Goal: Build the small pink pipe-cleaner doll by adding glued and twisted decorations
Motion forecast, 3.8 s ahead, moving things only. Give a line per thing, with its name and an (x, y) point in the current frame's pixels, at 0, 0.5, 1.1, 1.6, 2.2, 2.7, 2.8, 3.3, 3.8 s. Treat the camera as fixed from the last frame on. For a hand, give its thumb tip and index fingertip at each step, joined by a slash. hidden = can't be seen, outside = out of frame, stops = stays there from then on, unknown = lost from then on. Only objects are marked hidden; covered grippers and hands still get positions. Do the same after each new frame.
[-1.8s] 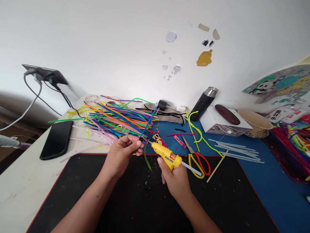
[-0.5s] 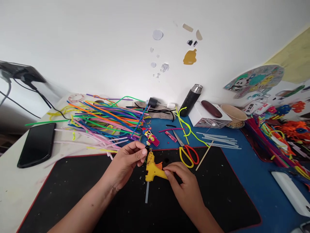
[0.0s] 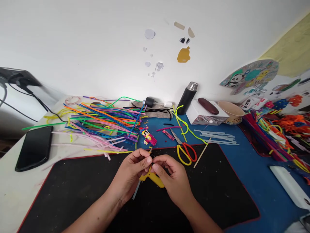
pink pipe-cleaner doll: (149, 137) (149, 137) (149, 137) (149, 137) (149, 137) (149, 137) (149, 138) (153, 136) (150, 131)
small black pipe-cleaner piece: (152, 159) (155, 160) (156, 156) (156, 157) (162, 155) (162, 156) (162, 156) (163, 154) (161, 150)
left hand: (153, 158)/(148, 159) (155, 161)/(150, 161) (156, 157)/(152, 159) (155, 158)/(152, 159) (146, 139)/(146, 130) (141, 135)/(148, 126) (141, 134)/(147, 128) (152, 131)/(149, 129) (152, 124)/(147, 125)
right hand: (155, 164)/(153, 165) (155, 161)/(155, 164) (156, 158)/(157, 160) (157, 157)/(157, 157) (163, 155)/(163, 157) (163, 156)/(163, 160) (163, 157)/(162, 159) (164, 154)/(164, 157) (161, 150)/(161, 154)

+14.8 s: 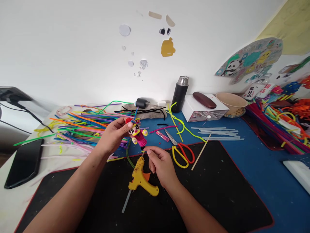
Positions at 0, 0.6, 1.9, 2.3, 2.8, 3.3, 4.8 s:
pink pipe-cleaner doll: (138, 135) (138, 135) (141, 138) (143, 137) (140, 137) (137, 134) (132, 131)
small black pipe-cleaner piece: (143, 148) (143, 149) (144, 154) (142, 154) (140, 154) (136, 151) (132, 147)
left hand: (134, 123)/(133, 124) (135, 124)/(134, 126) (137, 126)/(140, 127) (141, 133)/(145, 135) (141, 134)/(142, 133) (137, 131)/(140, 128) (131, 129)/(132, 126)
right hand: (147, 149)/(143, 150) (147, 149)/(142, 152) (144, 148)/(143, 148) (145, 147)/(144, 147) (147, 146)/(145, 147) (148, 145)/(146, 147) (162, 163)/(161, 161)

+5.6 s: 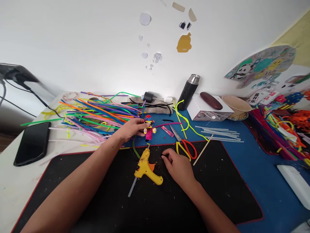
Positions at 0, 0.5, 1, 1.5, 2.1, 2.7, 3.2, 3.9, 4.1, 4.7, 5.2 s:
small black pipe-cleaner piece: (162, 155) (163, 155) (163, 153) (152, 153) (149, 151) (149, 151) (149, 152) (148, 152) (148, 151) (149, 152) (150, 155)
left hand: (154, 124)/(149, 126) (156, 124)/(149, 124) (147, 127)/(144, 123) (151, 156)/(151, 157) (151, 153)/(147, 157) (150, 156)/(148, 155) (150, 154)/(148, 153) (148, 153)/(147, 155) (148, 153)/(147, 155) (142, 154)/(145, 155) (143, 158)/(149, 154)
right hand: (165, 156)/(163, 156) (164, 156)/(163, 156) (165, 154)/(164, 156) (155, 153)/(153, 156) (151, 153)/(148, 154) (152, 153)/(149, 147) (151, 153)/(151, 153) (151, 153)/(150, 156) (151, 153)/(150, 157) (153, 152)/(150, 153) (151, 153)/(152, 159)

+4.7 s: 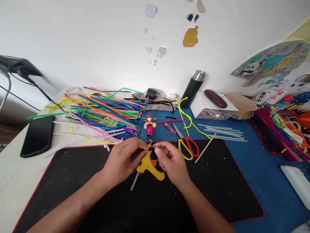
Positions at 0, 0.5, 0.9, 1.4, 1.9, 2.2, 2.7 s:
small black pipe-cleaner piece: (152, 148) (153, 151) (151, 152) (150, 154) (140, 141) (135, 139) (134, 138)
left hand: (145, 149)/(147, 150) (145, 154)/(152, 150) (151, 152)/(149, 156) (151, 155)/(147, 160) (141, 141)/(137, 146) (135, 139)/(130, 145) (136, 138)/(131, 143)
right hand: (155, 148)/(153, 149) (154, 149)/(154, 155) (153, 151)/(154, 157) (151, 155)/(152, 159) (150, 176)/(152, 158) (153, 178)/(153, 159) (156, 173)/(154, 165)

